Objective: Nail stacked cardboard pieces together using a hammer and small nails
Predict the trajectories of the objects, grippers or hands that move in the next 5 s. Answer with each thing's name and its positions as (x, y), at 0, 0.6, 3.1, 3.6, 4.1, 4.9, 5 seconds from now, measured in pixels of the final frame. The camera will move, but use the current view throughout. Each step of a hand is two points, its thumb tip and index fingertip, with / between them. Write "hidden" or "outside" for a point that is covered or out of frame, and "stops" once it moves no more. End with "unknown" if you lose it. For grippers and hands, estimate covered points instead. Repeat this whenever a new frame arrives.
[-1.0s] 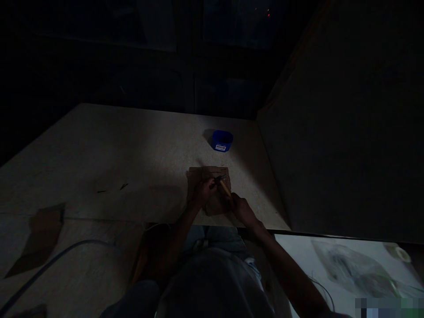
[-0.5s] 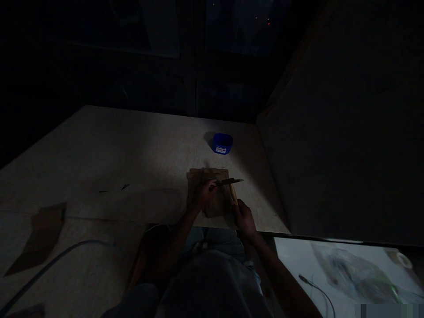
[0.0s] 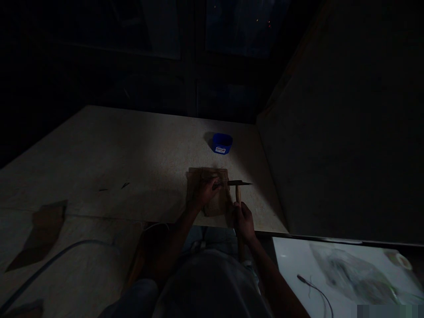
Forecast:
wooden-handled hammer: (234, 194) (237, 194) (237, 202) (228, 204) (234, 207) (240, 209) (242, 207)
small dark nail: (125, 185) (125, 185) (125, 185) (126, 183) (126, 180) (206, 183) (212, 183)
left hand: (220, 188)/(220, 179) (220, 185)/(222, 179) (154, 197)/(146, 188) (121, 190)/(123, 188) (124, 184)/(126, 183) (208, 185)/(207, 182) (212, 184)/(209, 183)

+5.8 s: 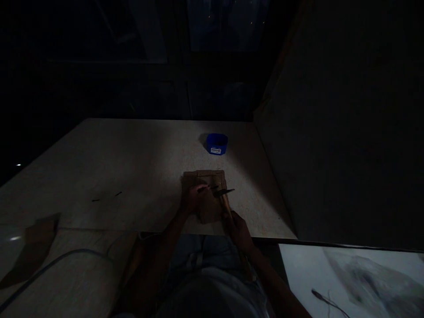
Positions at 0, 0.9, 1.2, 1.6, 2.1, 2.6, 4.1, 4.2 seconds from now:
wooden-handled hammer: (227, 206) (228, 206) (228, 205) (222, 196) (220, 196) (224, 194) (233, 204) (233, 204)
left hand: (209, 188)/(210, 187) (208, 189)/(211, 189) (208, 190)/(212, 189) (209, 191)/(212, 190) (210, 192)/(212, 191) (210, 191)/(213, 190) (119, 198)/(114, 195) (117, 198)/(114, 194)
right hand: (226, 213)/(223, 220) (227, 212)/(223, 217) (227, 212)/(225, 219) (221, 205)/(221, 209) (220, 204)/(220, 208) (223, 202)/(224, 209) (230, 215)/(230, 221) (230, 215)/(230, 221)

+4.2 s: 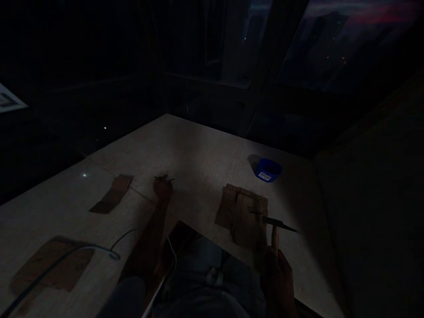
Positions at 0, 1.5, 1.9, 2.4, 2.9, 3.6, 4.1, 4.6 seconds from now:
wooden-handled hammer: (275, 239) (284, 250) (274, 241) (266, 238) (270, 233) (267, 222) (262, 223) (274, 230)
small dark nail: (171, 179) (247, 210) (249, 210) stops
left hand: (170, 181)/(169, 177) (249, 212)/(246, 210) stops
right hand: (270, 250)/(264, 256) (278, 258)/(273, 267) (271, 250)/(265, 257) (264, 247)/(257, 249) (268, 243)/(262, 250) (265, 231)/(259, 235) (261, 231)/(256, 233) (272, 239)/(269, 249)

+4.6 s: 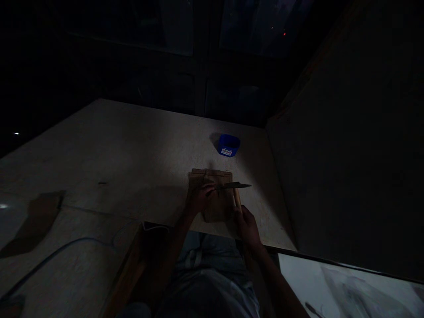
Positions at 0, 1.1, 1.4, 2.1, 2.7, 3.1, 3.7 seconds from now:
wooden-handled hammer: (238, 200) (240, 206) (237, 207) (238, 207) (238, 207) (240, 208) hidden
left hand: (214, 191)/(217, 189) (223, 197)/(223, 198) (219, 196)/(219, 197) (219, 185)/(219, 183) (218, 185)/(218, 183) (222, 185)/(222, 184) (221, 185)/(221, 183)

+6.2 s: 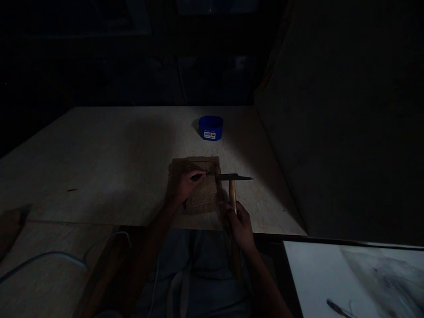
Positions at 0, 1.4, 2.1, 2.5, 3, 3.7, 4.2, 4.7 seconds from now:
wooden-handled hammer: (233, 196) (218, 182) (223, 183) (226, 183) (227, 184) (208, 196) hidden hidden
small dark nail: (72, 189) (72, 189) (72, 189) (72, 189) (72, 189) (74, 189) (76, 189) (100, 173)
left hand: (204, 175)/(206, 174) (205, 178)/(208, 173) (208, 177)/(210, 176) (209, 177)/(211, 174) (179, 179)/(177, 157) unknown
right hand: (227, 205)/(225, 212) (216, 191)/(218, 200) (220, 193)/(223, 202) (223, 191)/(226, 201) (224, 194)/(226, 205) (202, 212)/(209, 214) unknown

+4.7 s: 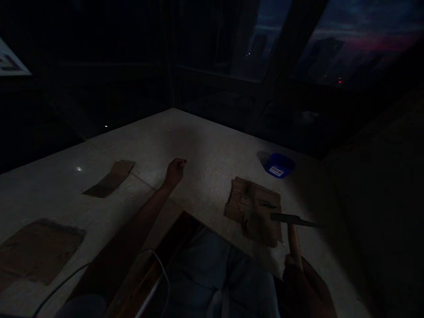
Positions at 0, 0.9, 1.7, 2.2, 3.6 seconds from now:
wooden-handled hammer: hidden (281, 233) (284, 228) (283, 219) (289, 220)
small dark nail: (185, 162) (262, 199) (264, 200) (263, 200) (269, 200)
left hand: (182, 166)/(186, 164) (257, 202)/(259, 204) (255, 203)/(259, 205) (256, 204)/(257, 206) (264, 209)/(265, 201)

